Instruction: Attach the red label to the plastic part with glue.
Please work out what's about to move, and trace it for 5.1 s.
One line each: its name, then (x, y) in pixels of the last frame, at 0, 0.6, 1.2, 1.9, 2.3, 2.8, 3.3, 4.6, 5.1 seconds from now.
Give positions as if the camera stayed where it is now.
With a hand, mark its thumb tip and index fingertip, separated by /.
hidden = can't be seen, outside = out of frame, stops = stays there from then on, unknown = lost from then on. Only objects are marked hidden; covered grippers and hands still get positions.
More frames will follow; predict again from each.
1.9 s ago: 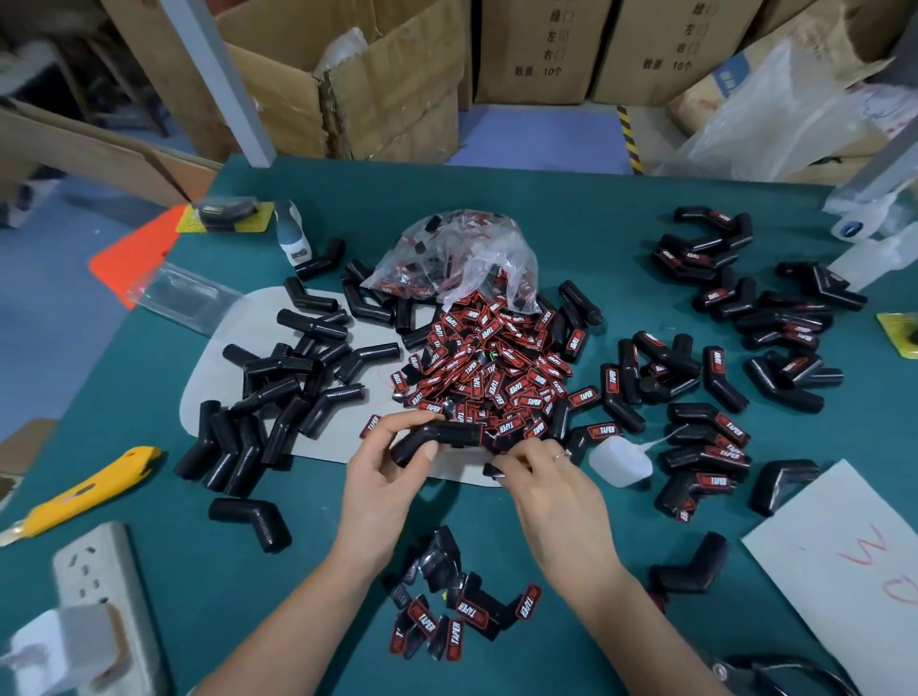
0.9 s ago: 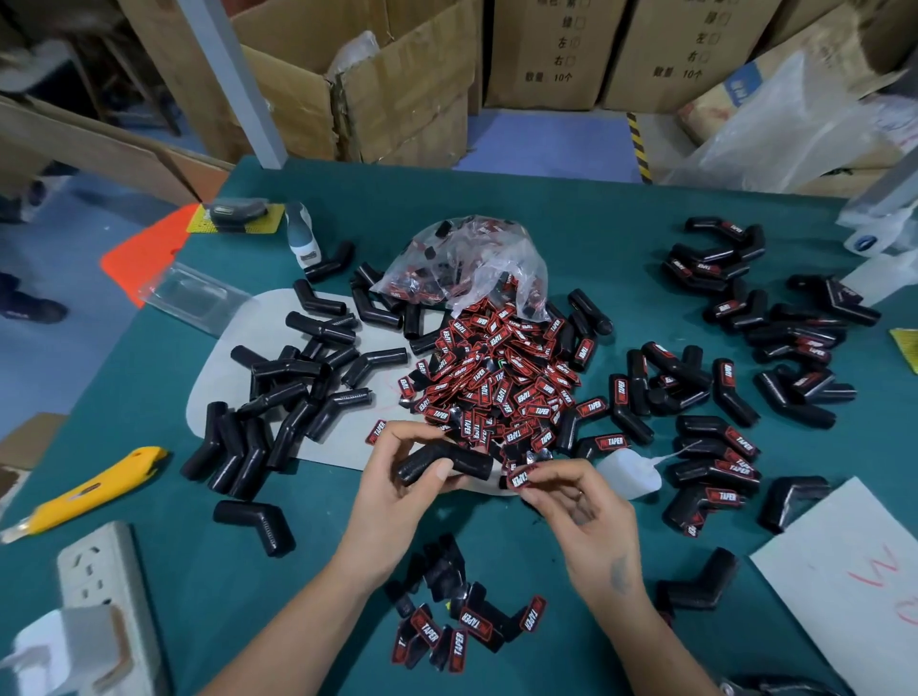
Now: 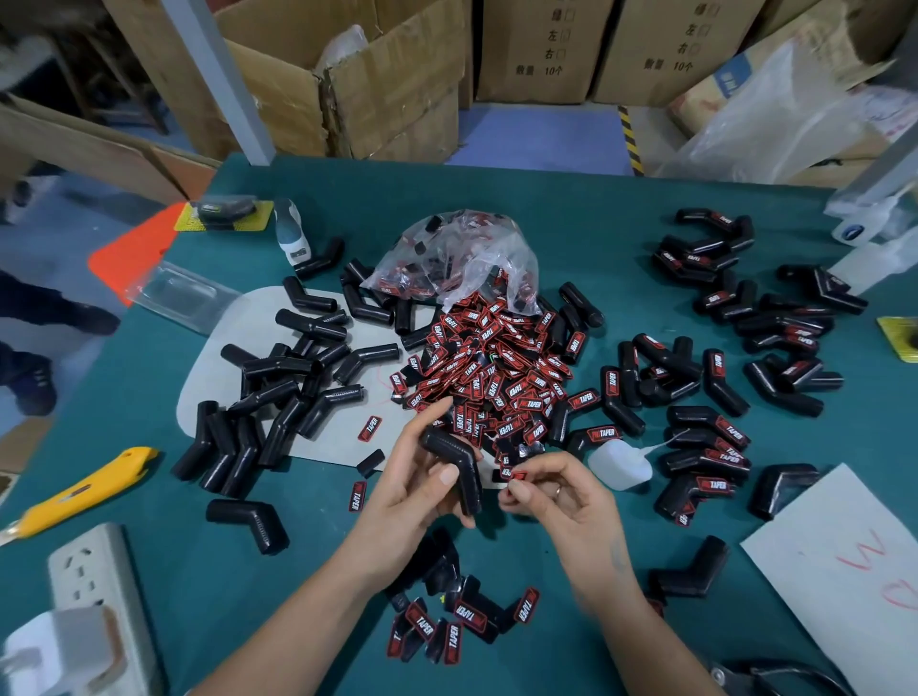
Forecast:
black angled plastic part: (460, 455) (472, 470) (479, 477) stops
red label with white lettering: (512, 475) (501, 499) (499, 507) stops
left hand: (458, 460)/(446, 401) (469, 476)/(449, 405) (482, 489)/(472, 413) (479, 487)/(470, 411) (483, 490)/(477, 414) stops
right hand: (513, 484)/(514, 471) (501, 501)/(509, 497) (495, 502)/(506, 507) (498, 502)/(507, 499) (494, 503)/(510, 502) (490, 502)/(506, 502) (497, 506)/(512, 501) stops

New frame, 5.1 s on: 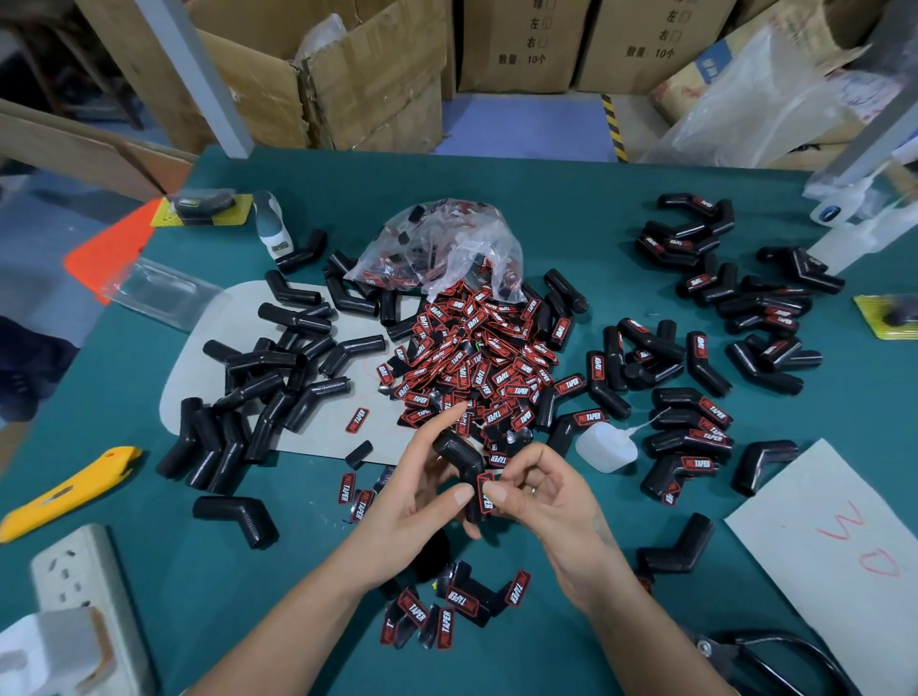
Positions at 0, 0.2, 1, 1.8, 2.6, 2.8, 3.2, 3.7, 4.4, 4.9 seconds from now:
black angled plastic part: (468, 462) (467, 462) (467, 463) (467, 464) (468, 463) (468, 462) (469, 462) (464, 457) (443, 452) (452, 463)
red label with white lettering: (486, 495) (487, 494) (487, 495) (484, 495) (485, 497) (485, 497) (484, 497) (482, 488) (470, 459) (477, 466)
left hand: (474, 476)/(461, 401) (474, 475)/(460, 401) (472, 480)/(463, 404) (476, 477)/(462, 403) (473, 480)/(465, 403) (476, 483)/(463, 405) (475, 487)/(466, 407) (475, 478)/(455, 400) (465, 466)/(443, 430) (468, 465)/(461, 441)
right hand: (484, 493)/(502, 487) (486, 489)/(503, 486) (485, 493)/(504, 487) (485, 495)/(504, 486) (483, 493)/(502, 485) (483, 494)/(503, 484) (481, 493)/(501, 484) (493, 480)/(505, 480) (484, 481)/(484, 472) (491, 485)/(490, 474)

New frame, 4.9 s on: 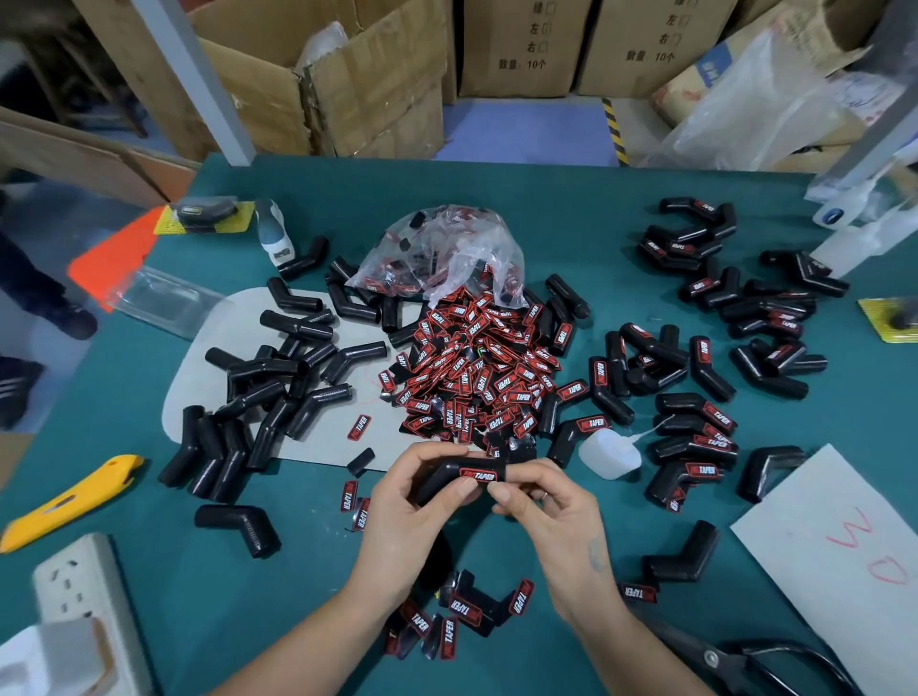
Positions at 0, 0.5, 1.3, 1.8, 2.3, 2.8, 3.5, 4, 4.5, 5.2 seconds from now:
left hand: (471, 473)/(464, 449) (475, 476)/(467, 453) (474, 482)/(467, 459) (478, 484)/(470, 459) (483, 482)/(472, 463) (479, 489)/(474, 470) (467, 477)/(470, 458) (470, 480)/(477, 466) stops
right hand: (494, 493)/(493, 481) (487, 490)/(494, 489) (491, 491)/(494, 490) (487, 493)/(488, 491) (493, 492)/(521, 476) (497, 490)/(486, 475) (497, 485)/(488, 472) (499, 483)/(493, 468) stops

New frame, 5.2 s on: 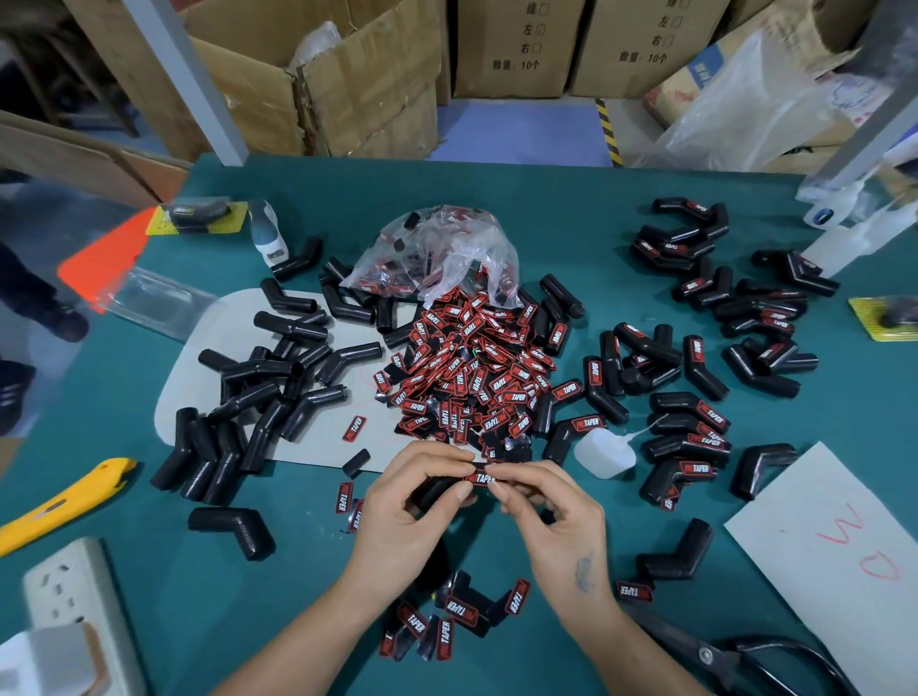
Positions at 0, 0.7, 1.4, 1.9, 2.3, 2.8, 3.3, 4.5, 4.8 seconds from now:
right hand: (496, 484)/(490, 467) (498, 482)/(491, 466) (494, 483)/(491, 467) (496, 487)/(495, 462) (495, 486)/(503, 465) (496, 486)/(505, 467) (496, 484)/(501, 469) (489, 486)/(499, 435) (496, 479)/(502, 433)

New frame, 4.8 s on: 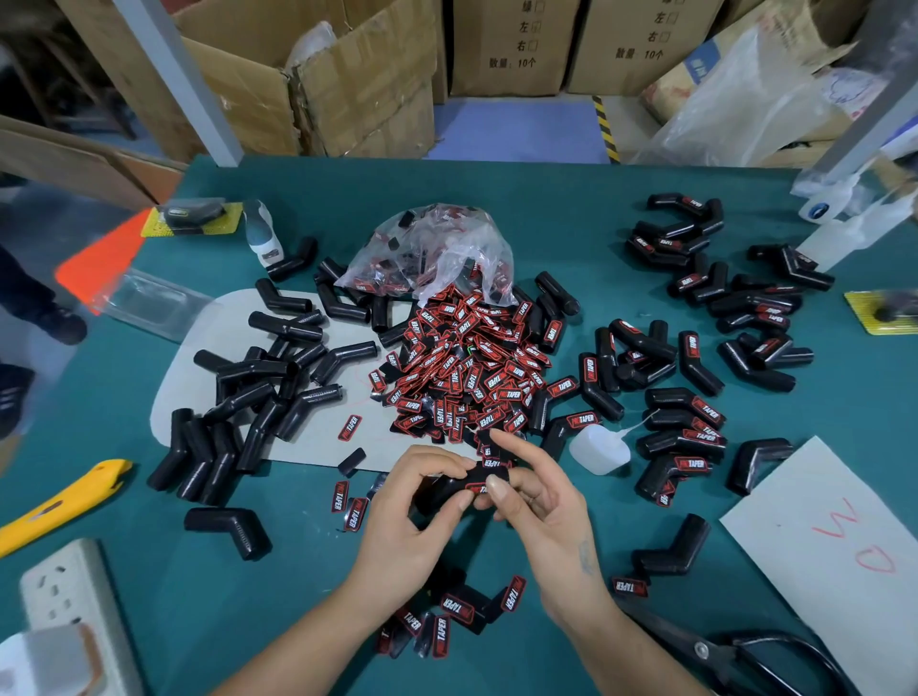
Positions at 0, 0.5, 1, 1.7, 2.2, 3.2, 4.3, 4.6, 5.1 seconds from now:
left hand: (468, 486)/(465, 467) (465, 485)/(481, 472) (475, 491)/(477, 484) (458, 488)/(478, 469) (449, 483)/(481, 465) (454, 482)/(460, 471) (459, 490)/(464, 483) (459, 486)/(466, 477) (458, 484)/(480, 467)
right hand: (490, 476)/(495, 430) (495, 477)/(488, 435) (490, 482)/(476, 444) (490, 482)/(479, 439) (484, 486)/(479, 440) (487, 482)/(490, 434) (485, 483)/(492, 426) stops

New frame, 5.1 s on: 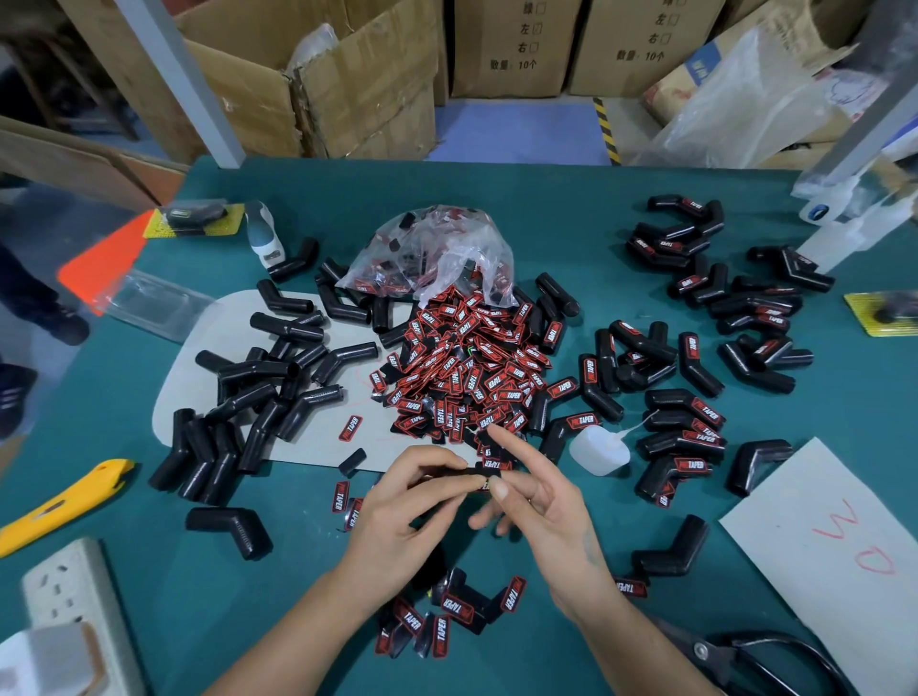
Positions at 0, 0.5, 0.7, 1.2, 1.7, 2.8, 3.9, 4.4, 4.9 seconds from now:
left hand: (458, 484)/(480, 468) (470, 490)/(472, 484) (470, 486)/(476, 477) (452, 483)/(478, 470) (455, 488)/(472, 433) (459, 494)/(468, 438) (454, 478)/(476, 475) (471, 485)/(473, 480) (455, 482)/(477, 473)
right hand: (491, 476)/(492, 425) (487, 483)/(479, 432) (491, 483)/(484, 430) (494, 477)/(490, 425) (476, 488)/(487, 427) (473, 491)/(492, 426) (491, 475)/(492, 423) (489, 485)/(476, 436) (497, 483)/(489, 430)

